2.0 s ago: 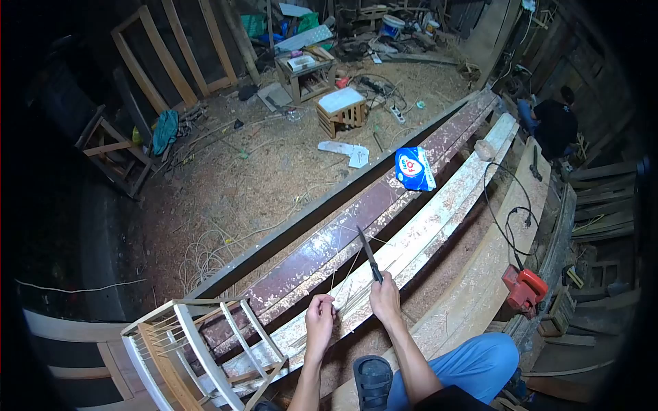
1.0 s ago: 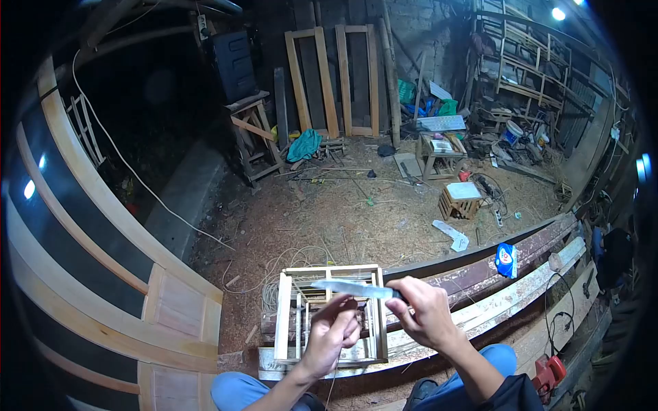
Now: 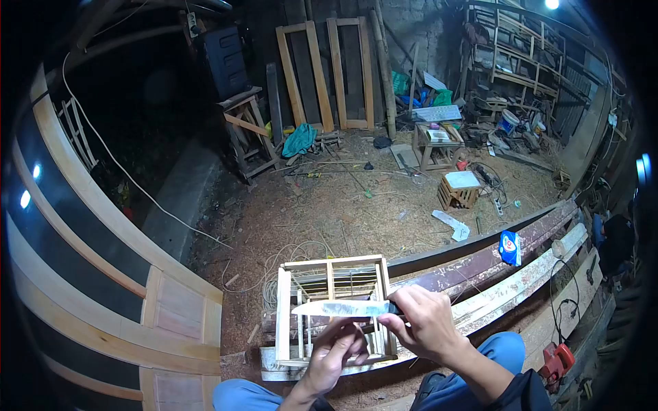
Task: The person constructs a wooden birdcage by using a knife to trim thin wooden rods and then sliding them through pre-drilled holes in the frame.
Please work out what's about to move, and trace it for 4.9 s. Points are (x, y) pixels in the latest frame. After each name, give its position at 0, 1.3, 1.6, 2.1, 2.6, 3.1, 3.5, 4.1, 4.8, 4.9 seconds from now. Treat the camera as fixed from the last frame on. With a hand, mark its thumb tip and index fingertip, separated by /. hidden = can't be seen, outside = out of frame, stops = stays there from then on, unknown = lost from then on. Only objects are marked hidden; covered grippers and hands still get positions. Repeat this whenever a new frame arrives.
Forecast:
knife with black handle: (355, 308) (408, 235) (347, 313) (341, 332) (359, 307) (347, 333) (336, 339) (358, 315) (392, 275) (364, 306)
thin wooden rod: (357, 327) hidden hidden hidden (331, 341) (337, 352) (341, 360) (327, 353) (328, 352) (324, 358)
left hand: (351, 329)/(360, 306) (346, 328)/(357, 323) (346, 326)/(346, 310) (351, 331)/(340, 325) (337, 323)/(338, 319) (351, 338)/(353, 335) (344, 337)/(344, 325) (337, 331)/(339, 317) (333, 327)/(337, 319) (328, 326)/(328, 310)
right hand: (374, 315)/(394, 302) (420, 246)/(442, 245) (364, 316)/(389, 299) (359, 331)/(384, 308) (376, 312)/(407, 298) (366, 331)/(391, 315) (355, 338)/(382, 320) (373, 319)/(402, 306) (400, 281)/(427, 274) (376, 312)/(404, 297)

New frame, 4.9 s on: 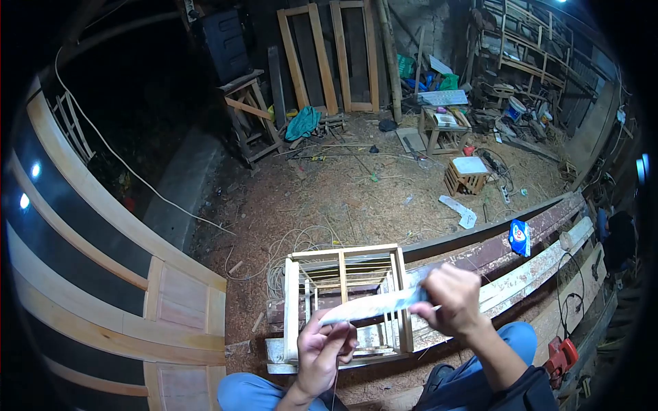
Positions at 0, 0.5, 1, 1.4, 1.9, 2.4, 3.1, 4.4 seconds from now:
knife with black handle: (382, 303) (365, 317) (358, 325) (363, 322) (362, 332) (357, 328) (353, 281) (399, 256)
thin wooden rod: (338, 360) (344, 365) (338, 367) (342, 368) (347, 368) (341, 368) (359, 337) (404, 289)
left hand: (342, 325)/(342, 307) (352, 326)/(354, 315) (348, 328)/(347, 309) (359, 336)/(362, 324) (364, 334)/(366, 320) (351, 326)/(353, 301) (342, 304)/(344, 292) (348, 303)/(338, 291)
right hand: (396, 310)/(426, 293) (383, 314)/(415, 296) (374, 327)/(404, 309) (381, 322)/(412, 304) (382, 328)/(413, 309) (373, 330)/(403, 310) (368, 321)/(363, 307) (423, 287)/(423, 281)

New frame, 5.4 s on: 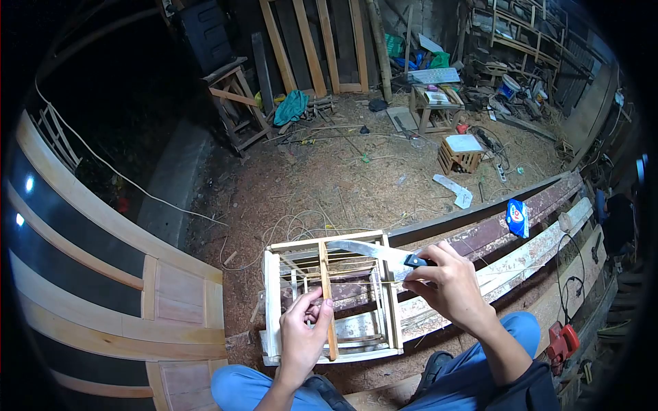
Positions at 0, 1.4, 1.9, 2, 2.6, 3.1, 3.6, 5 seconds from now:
knife with black handle: (385, 254) (328, 260) (330, 259) (331, 260) (326, 263) (320, 267) (323, 268) (343, 318)
thin wooden rod: (396, 283) (367, 281) (350, 280) (349, 278) (348, 283) (345, 287) (337, 289) (355, 285)
left hand: (330, 299)/(321, 286) (335, 315)/(321, 290) (288, 295)/(286, 280) (287, 294)/(286, 282) (287, 294)/(287, 286) (285, 295)/(284, 290) (287, 300)/(280, 289) (287, 290)/(289, 284)
right hand: (412, 285)/(412, 276) (353, 285)/(354, 277) (357, 283)/(356, 277) (358, 283)/(355, 280) (354, 285)/(352, 278) (349, 289)/(346, 283) (347, 294)/(346, 286) (369, 306)/(367, 292)

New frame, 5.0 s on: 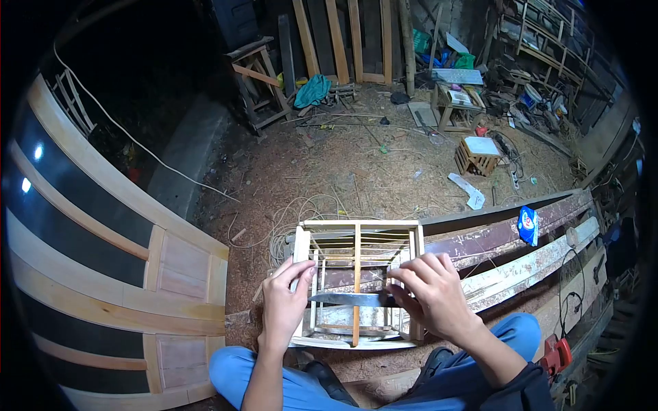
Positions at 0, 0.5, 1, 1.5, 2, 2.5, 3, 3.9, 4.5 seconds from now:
knife with black handle: (365, 300) (366, 301) (366, 301) (371, 259) (370, 260) (365, 268) (375, 269) (383, 267) (380, 263)
thin wooden rod: (378, 267) (379, 266) (379, 266) (383, 267) (378, 268) (378, 269) (398, 266) (403, 261) (383, 264)
left hand: (309, 267)/(311, 261) (306, 270)/(307, 263) (306, 269)/(308, 263) (306, 268)/(308, 261) (308, 271)/(311, 262) (309, 272)/(311, 265) (340, 284)/(332, 271) (337, 274)/(342, 263) (307, 274)/(302, 263)
right hand: (393, 288)/(394, 274) (402, 268)/(401, 260) (397, 268)/(399, 257) (409, 281)/(406, 266) (388, 271)/(392, 263) (389, 275)/(387, 264) (402, 270)/(396, 255) (415, 270)/(410, 244) (405, 272)/(401, 234)

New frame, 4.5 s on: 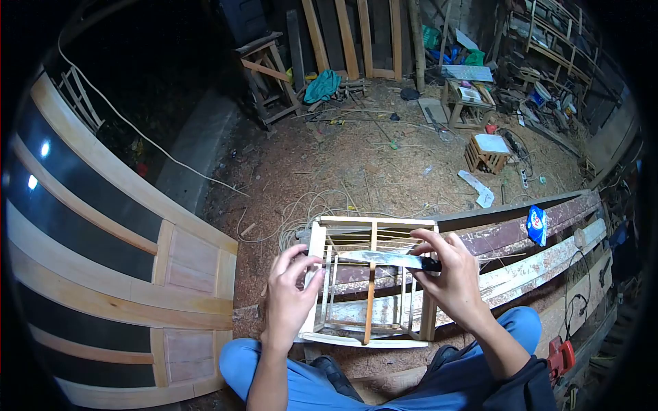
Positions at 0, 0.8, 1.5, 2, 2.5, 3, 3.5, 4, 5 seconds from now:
knife with black handle: (393, 260) (341, 242) (329, 244) (328, 244) (317, 246) (355, 226) (423, 240) (418, 245) (429, 239)
thin wooden rod: (396, 261) (395, 264) (395, 264) (394, 266) (393, 266) (374, 267) (407, 267) (406, 267) (430, 265)
left hand: (320, 271)/(315, 259) (318, 274)/(315, 267) (320, 282)/(306, 270) (321, 282)/(306, 272) (319, 282)/(306, 271) (320, 282)/(318, 270) (347, 274)/(343, 268) (340, 271)/(339, 267) (420, 275)/(421, 263)
right hand: (417, 270)/(414, 232) (349, 273)/(353, 264) (350, 272)/(352, 265) (344, 274)/(349, 266) (344, 275)/(340, 267) (369, 264)/(371, 253) (430, 272)/(433, 264) (426, 272)/(431, 267) (436, 268)/(440, 260)

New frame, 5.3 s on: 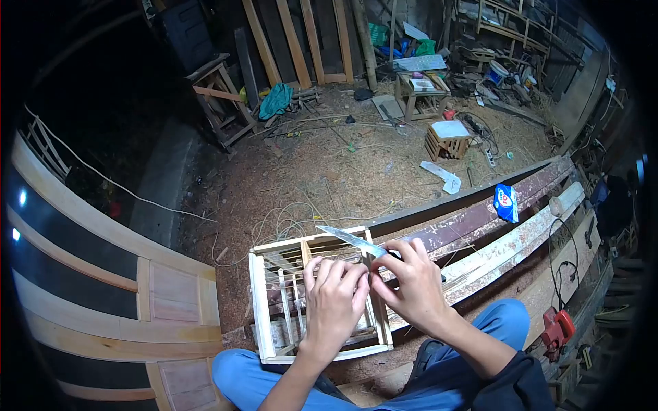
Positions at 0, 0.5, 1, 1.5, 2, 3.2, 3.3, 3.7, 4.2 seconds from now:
knife with black handle: (365, 246) (368, 247) (373, 247) (375, 252) (372, 257) (377, 247) (378, 251) (377, 258) (369, 261)
thin wooden rod: (370, 270) (372, 271) (375, 272) (375, 273) (376, 275) (377, 273) (378, 273) (379, 280) (400, 331)
right hand: (376, 275)/(379, 266) (380, 274)/(383, 264) (383, 272)/(388, 265) (384, 277)/(390, 268) (385, 284)/(388, 274) (395, 272)/(391, 266) (392, 277)/(392, 271) (384, 285)/(389, 278) (376, 287)/(381, 281)

